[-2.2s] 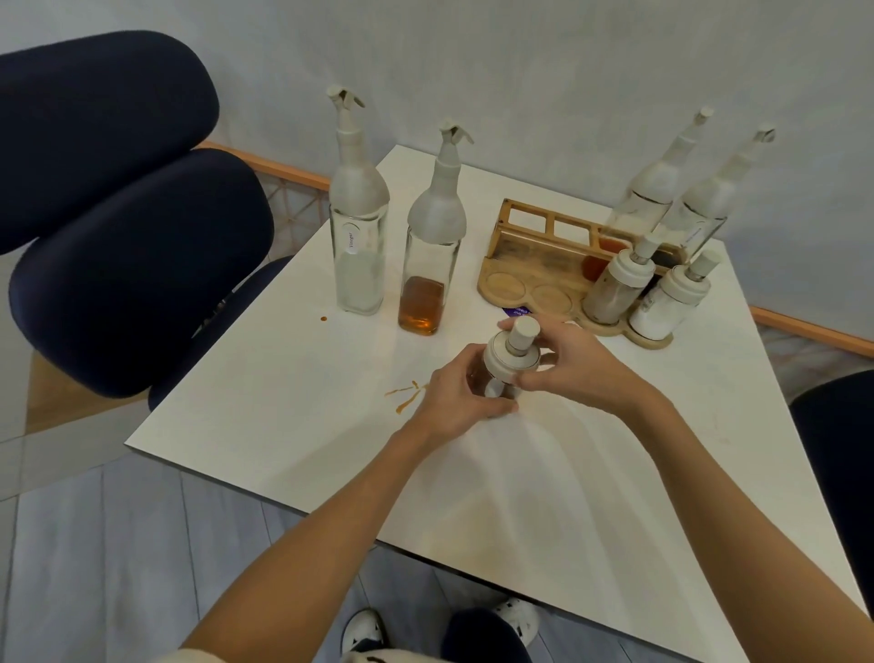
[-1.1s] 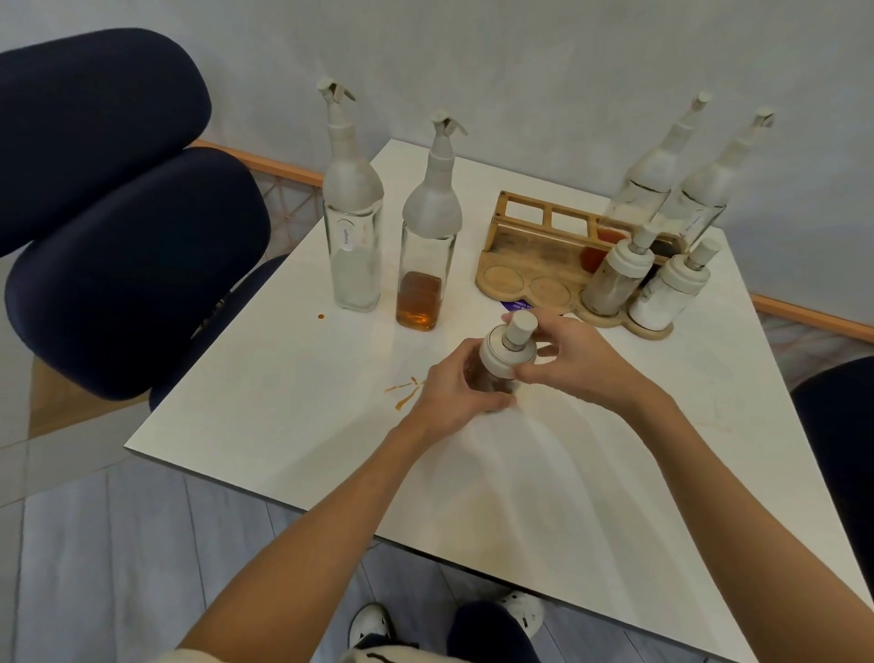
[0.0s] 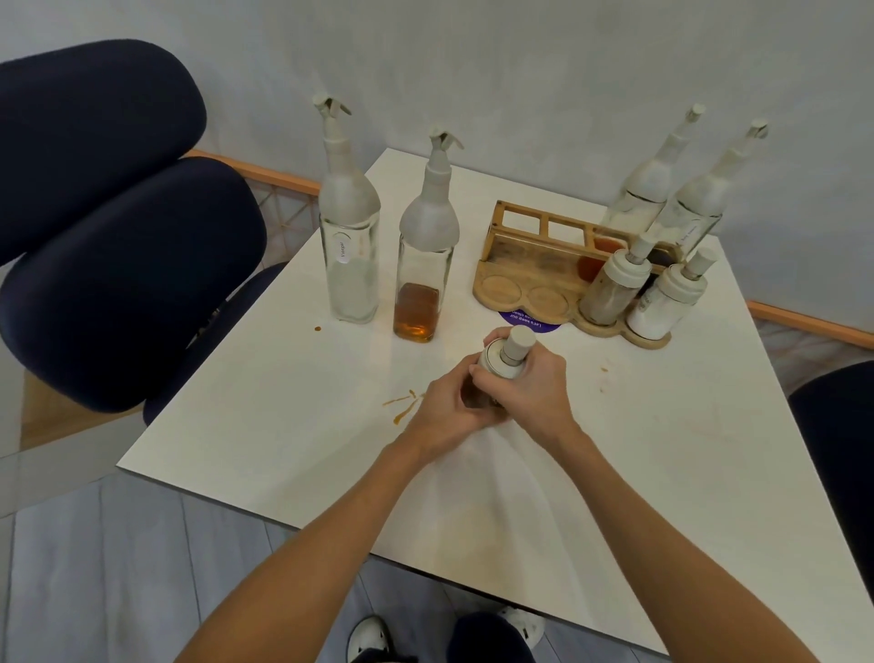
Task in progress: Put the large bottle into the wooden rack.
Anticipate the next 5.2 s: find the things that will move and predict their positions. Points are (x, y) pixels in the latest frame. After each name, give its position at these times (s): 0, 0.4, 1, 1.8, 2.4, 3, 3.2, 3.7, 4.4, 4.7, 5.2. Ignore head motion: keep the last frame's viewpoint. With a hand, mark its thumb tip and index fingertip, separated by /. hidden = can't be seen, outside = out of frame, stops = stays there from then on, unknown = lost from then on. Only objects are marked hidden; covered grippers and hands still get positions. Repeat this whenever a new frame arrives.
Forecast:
small glass spice jar with white lid: (498, 368) (499, 372) (515, 356) (565, 264) (563, 276) (571, 267) stops
large glass bottle of amber liquid: (426, 253) (426, 253) (426, 253) (426, 253) (426, 253) (426, 253) (426, 253) (428, 254) (517, 330) (529, 331) (528, 332)
left hand: (512, 412)/(500, 360) (508, 410)/(495, 362) (526, 400)/(509, 352) (579, 286)/(552, 249) (578, 300)/(552, 262) (571, 289)/(565, 235) (522, 277)/(513, 223) (431, 319)/(395, 266) (535, 327)/(548, 263) (585, 332)/(546, 266) (582, 340)/(548, 249)
right hand: (472, 369)/(487, 342) (471, 357)/(493, 335) (485, 351)/(513, 324) (574, 295)/(577, 261) (572, 308)/(579, 279) (589, 288)/(597, 254) (543, 282)/(550, 247) (403, 281)/(436, 236) (496, 362)/(516, 298) (499, 362)/(527, 304) (502, 363)/(530, 303)

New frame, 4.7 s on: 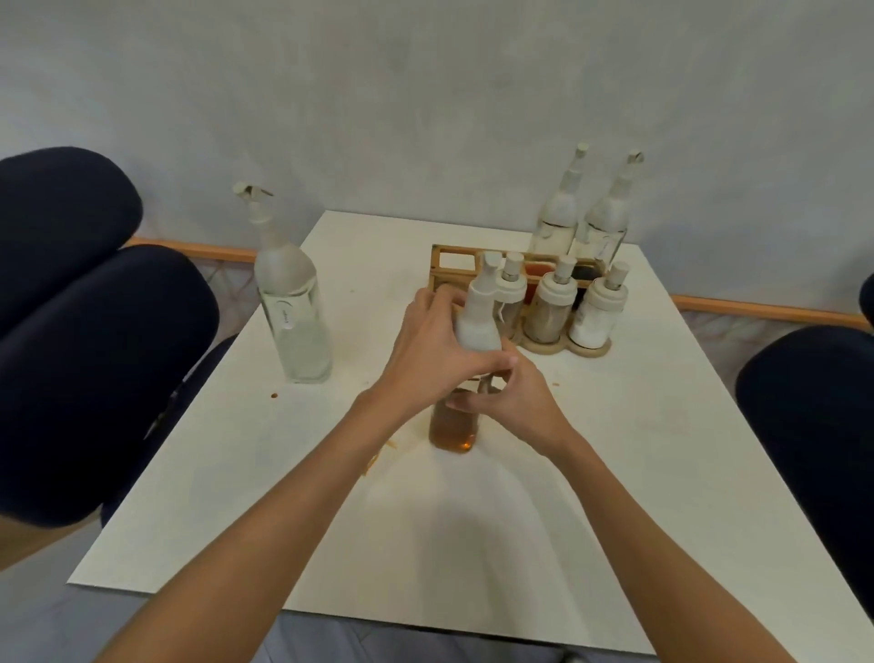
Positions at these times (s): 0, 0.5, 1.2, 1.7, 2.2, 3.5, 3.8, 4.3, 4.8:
large glass bottle of amber liquid: (470, 364) (469, 365) (469, 363) (471, 360) (476, 359) (469, 346) (473, 345) (466, 353) (469, 364)
left hand: (516, 357)/(472, 303) (513, 364)/(471, 287) (504, 363)/(475, 307) (516, 353)/(478, 311) (510, 366)/(500, 326) (503, 340)/(484, 307) (509, 340)/(490, 304) (488, 346)/(473, 292) (424, 355)/(431, 335)
right hand: (447, 397)/(464, 339) (450, 398)/(467, 337) (451, 398)/(469, 339) (436, 406)/(457, 347) (463, 414)/(456, 356) (438, 390)/(459, 359) (442, 395)/(453, 361) (447, 399)/(485, 334) (439, 392)/(483, 339)

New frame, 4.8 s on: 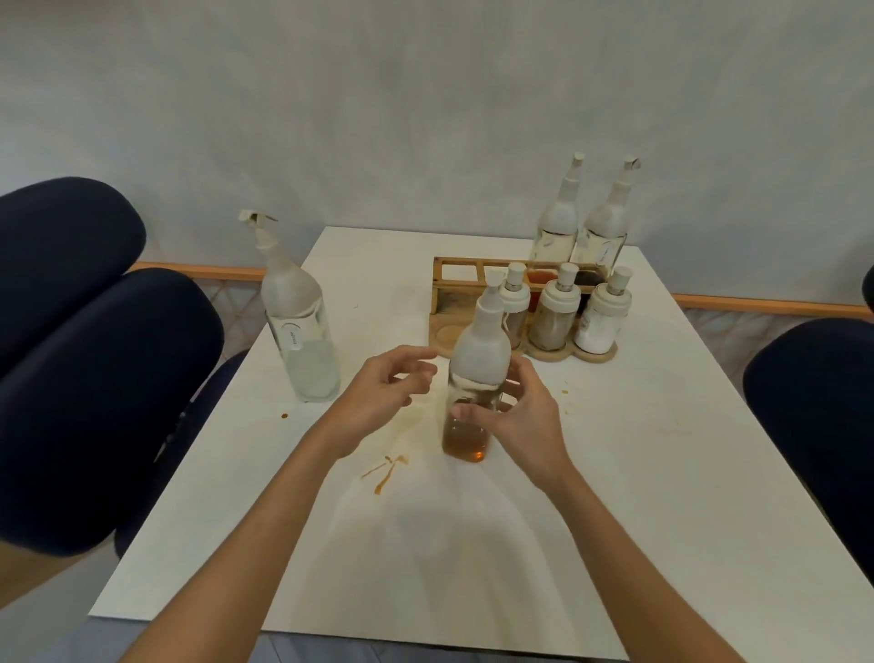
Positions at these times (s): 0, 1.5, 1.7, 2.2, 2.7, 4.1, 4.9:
large glass bottle of amber liquid: (478, 379) (508, 206) (507, 213) (509, 241) (508, 231) stops
large glass bottle of clear liquid: (298, 319) (298, 319) (298, 319) (298, 319) (298, 319) (299, 322) (395, 347)
left hand: (433, 371)/(439, 350) (510, 235)/(496, 208) (511, 244)/(496, 219) (507, 272)/(495, 238) (500, 259)/(487, 224) (305, 360)/(291, 307) (415, 380)/(390, 324)
right hand: (450, 408)/(490, 353) (497, 223)/(514, 187) (498, 231)/(512, 197) (499, 259)/(513, 239) (516, 236)/(528, 232) (286, 333)/(318, 283) (373, 342)/(406, 285)

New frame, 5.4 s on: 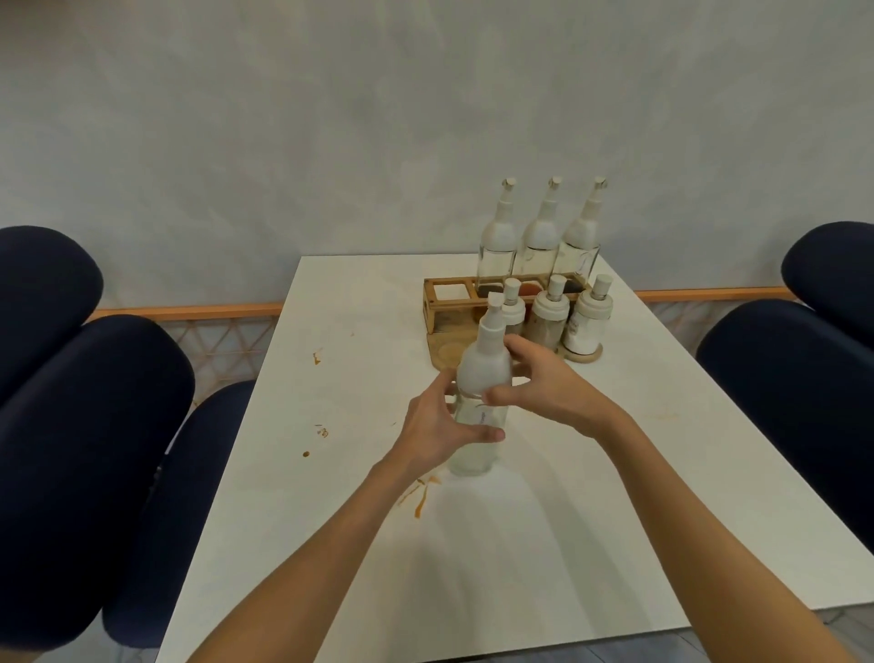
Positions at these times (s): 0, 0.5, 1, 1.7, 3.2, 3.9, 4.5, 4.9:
right hand: (479, 397)/(477, 343) (478, 395)/(474, 342) (464, 379)/(485, 335) (483, 387)/(476, 338) (457, 391)/(478, 348) (449, 394)/(473, 351) (448, 375)/(481, 348) (487, 389)/(492, 353)

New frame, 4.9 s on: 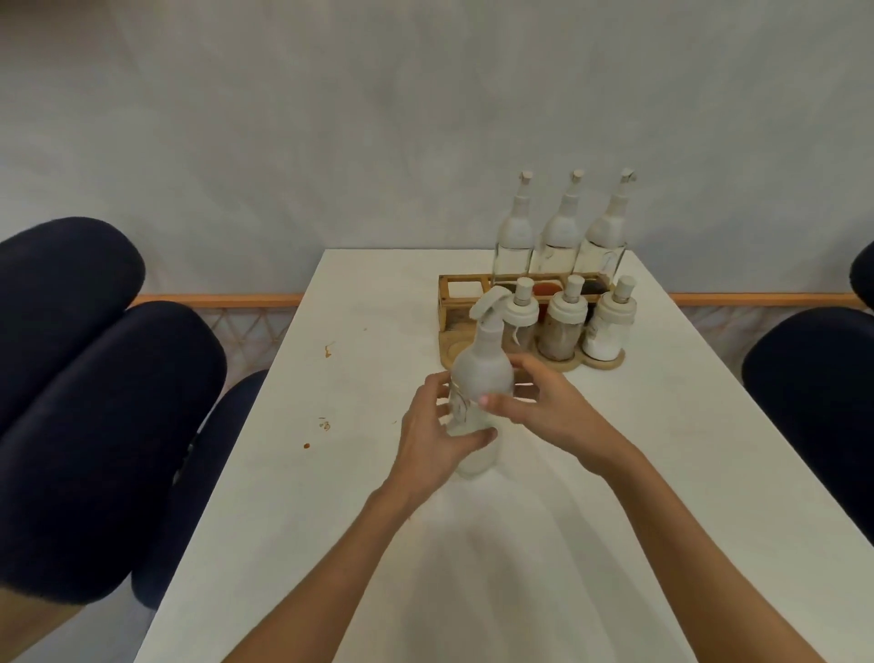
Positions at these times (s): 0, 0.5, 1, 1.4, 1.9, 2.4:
large glass bottle of clear liquid: (479, 392) (498, 353) (473, 212) (465, 209) (466, 234) (467, 257)
left hand: (500, 428)/(460, 376) (493, 396)/(485, 337) (496, 247)/(461, 206) (476, 239)/(459, 201) (473, 265)/(461, 225) (472, 286)/(464, 248)
right hand: (477, 395)/(488, 357) (495, 377)/(491, 318) (448, 210)/(487, 189) (476, 216)/(481, 186) (476, 239)/(482, 212) (475, 255)/(479, 243)

